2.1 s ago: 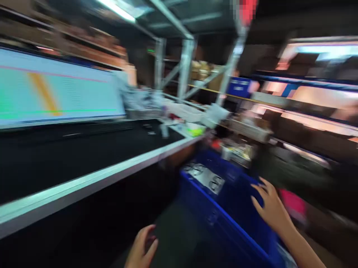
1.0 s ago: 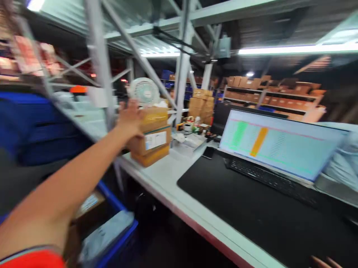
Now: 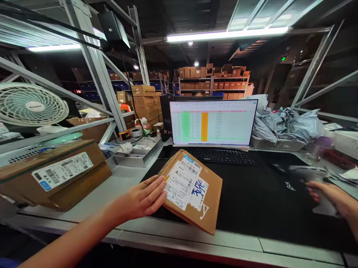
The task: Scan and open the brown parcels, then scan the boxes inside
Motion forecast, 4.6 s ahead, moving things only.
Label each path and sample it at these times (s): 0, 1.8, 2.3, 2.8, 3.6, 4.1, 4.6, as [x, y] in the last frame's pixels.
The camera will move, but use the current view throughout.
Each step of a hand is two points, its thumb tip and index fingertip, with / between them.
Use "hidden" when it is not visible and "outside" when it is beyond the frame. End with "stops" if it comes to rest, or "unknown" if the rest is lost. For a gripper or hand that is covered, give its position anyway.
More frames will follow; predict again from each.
brown parcel with yellow tape: [190, 191] [187, 195] [176, 188] [177, 192] [180, 185] [181, 181] [180, 186]
slim black utility knife: hidden [260, 165] [260, 165] [260, 165] [260, 165] [265, 168] [215, 149]
black computer mouse: [280, 168] [280, 168] [280, 168] [276, 166] [270, 163] [280, 169] [280, 169]
left hand: [155, 194]/[163, 196] [150, 200]/[164, 182] [146, 207]/[159, 180] [140, 198]/[161, 168] unknown

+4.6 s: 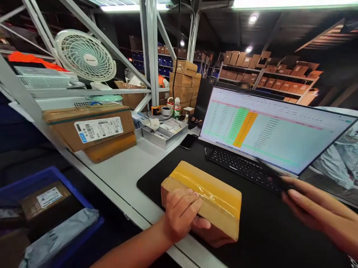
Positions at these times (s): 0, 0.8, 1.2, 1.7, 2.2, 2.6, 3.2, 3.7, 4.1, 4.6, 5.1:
brown parcel with yellow tape: [204, 201] [201, 204] [203, 200] [203, 201] [210, 204] [204, 206] [198, 203] [196, 212] [198, 204] [197, 205] [194, 190]
pale blue product box: hidden hidden hidden hidden [210, 205] [210, 205] [210, 205] [210, 205] [210, 205] [210, 205] [197, 180]
slim black utility knife: [274, 176] [216, 196] [294, 235] [230, 174] [238, 178] [238, 176] [264, 232] [290, 203] [265, 216] [257, 215] [239, 231]
left hand: [210, 229]/[202, 203] [210, 233]/[196, 212] [217, 222]/[203, 188] [212, 223]/[202, 194] [209, 222]/[193, 208] outside/[204, 211] [208, 183]/[206, 174] [209, 187]/[206, 177] [212, 184]/[206, 177] [211, 178]/[203, 176] [189, 168]/[182, 164]
right hand: [276, 190]/[258, 177] [236, 203]/[223, 204] [311, 240]/[285, 226] [220, 194]/[219, 175] [230, 195]/[226, 181] [228, 191]/[225, 178] [277, 240]/[259, 217] [307, 214]/[283, 195] [284, 221]/[261, 202] [277, 226]/[257, 207] outside/[284, 243]

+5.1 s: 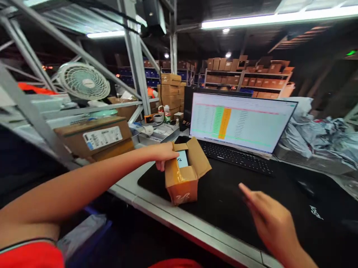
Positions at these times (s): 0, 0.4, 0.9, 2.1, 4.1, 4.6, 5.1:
brown parcel with yellow tape: [185, 173] [190, 175] hidden [187, 173] hidden [144, 147] [144, 147]
pale blue product box: [182, 159] [186, 162] hidden [183, 156] [238, 174] [211, 178] [210, 178]
gray barcode scanner: outside outside outside outside outside outside [355, 222]
slim black utility knife: [210, 185] [199, 193] hidden hidden [277, 182] stops
left hand: [178, 156]/[174, 156] [183, 157]/[181, 155] unknown
right hand: [250, 202]/[239, 186] [219, 206]/[202, 189] [242, 190]/[233, 176] [194, 162]/[196, 170] [256, 181]/[253, 183] [285, 199]/[295, 191] [333, 209]/[340, 218]

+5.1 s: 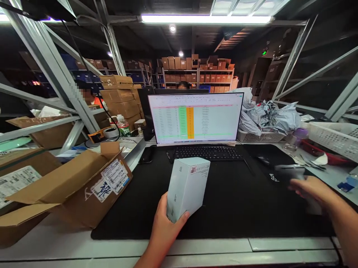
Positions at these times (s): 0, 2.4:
gray barcode scanner: [298, 179] [305, 183]
left hand: [184, 208]/[171, 191] [175, 215]/[165, 198]
right hand: [285, 175]/[290, 181] [261, 163]/[260, 157]

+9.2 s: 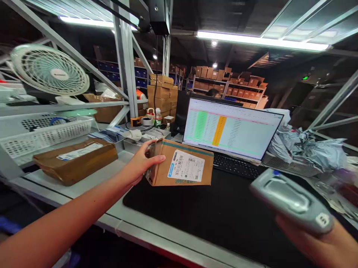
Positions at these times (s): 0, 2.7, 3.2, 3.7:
brown parcel with blue-green stripe: [182, 165] hidden hidden [180, 186]
slim black utility knife: [272, 192] [272, 192] [273, 189] [274, 184]

